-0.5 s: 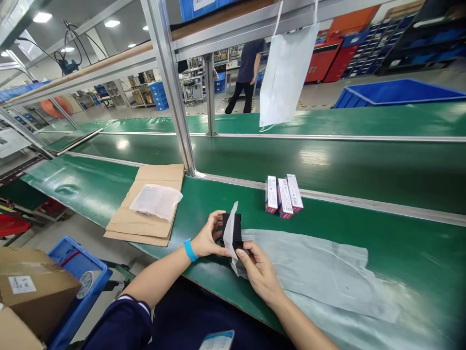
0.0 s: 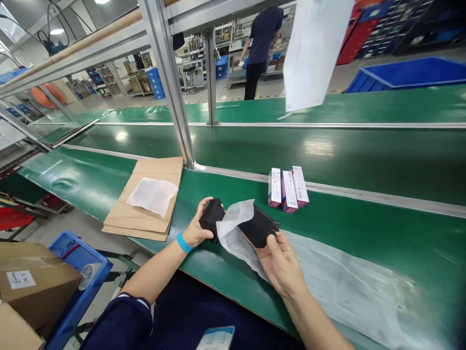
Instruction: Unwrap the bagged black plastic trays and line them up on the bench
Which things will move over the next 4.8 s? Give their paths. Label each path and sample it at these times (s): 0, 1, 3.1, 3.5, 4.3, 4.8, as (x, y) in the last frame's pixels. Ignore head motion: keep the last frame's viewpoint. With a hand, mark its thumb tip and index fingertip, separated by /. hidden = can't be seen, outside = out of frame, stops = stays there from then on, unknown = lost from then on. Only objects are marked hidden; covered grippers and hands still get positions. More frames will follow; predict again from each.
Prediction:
black plastic tray: (212, 217) (227, 211) stops
black plastic tray: (258, 227) (270, 243) (247, 215) stops
black plastic tray: hidden hidden (142, 196) (153, 195) (195, 210) (236, 248)
long white wrapping sleeve: (324, 274) (331, 285) (198, 244) (187, 230) (224, 282) (267, 335)
white wrapping sleeve: (152, 195) (152, 195) (124, 190) (120, 203) (166, 225) (198, 254)
left hand: (213, 237)/(212, 198) (236, 231)/(240, 195) (128, 189)/(130, 187) (116, 205)/(107, 200) (184, 207)/(189, 199) (225, 231)/(234, 234)
right hand: (266, 234)/(262, 232) (271, 261)/(266, 257) (161, 207)/(162, 202) (159, 201)/(159, 201) (200, 227)/(199, 227) (243, 273)/(240, 272)

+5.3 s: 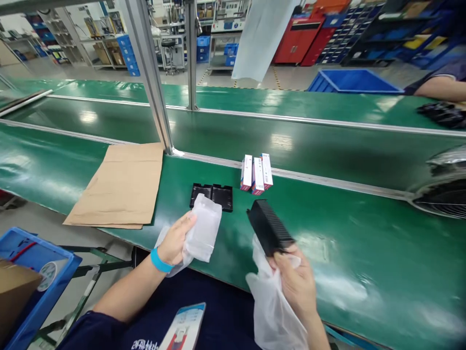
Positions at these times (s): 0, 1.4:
black plastic tray: (268, 229) (257, 222)
black plastic tray: (274, 226) (314, 264)
long white wrapping sleeve: (275, 311) (331, 332)
white wrapping sleeve: (202, 229) (221, 248)
left hand: (199, 215)/(206, 213) (205, 247)/(215, 230)
right hand: (274, 251)/(271, 254) (320, 284)/(319, 287)

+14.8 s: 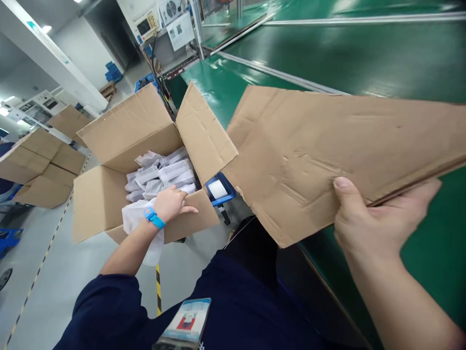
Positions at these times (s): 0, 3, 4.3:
white wrapping sleeve: (142, 224) (116, 188) (156, 176)
flat brown cardboard sheet: (320, 156) (150, 141) (143, 153)
left hand: (199, 207)/(183, 202) (111, 167)/(110, 163) (181, 162)/(182, 165)
right hand: (336, 180)/(398, 158) (189, 121)/(192, 120) (157, 142)/(147, 133)

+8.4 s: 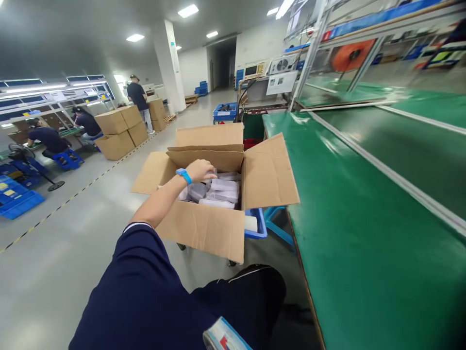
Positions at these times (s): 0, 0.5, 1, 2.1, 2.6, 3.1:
white bagged tray bundle: hidden (229, 182) (335, 302) outside outside hidden
left hand: (218, 177)/(216, 172) (224, 185)/(228, 176) (328, 286)/(327, 268) outside unknown

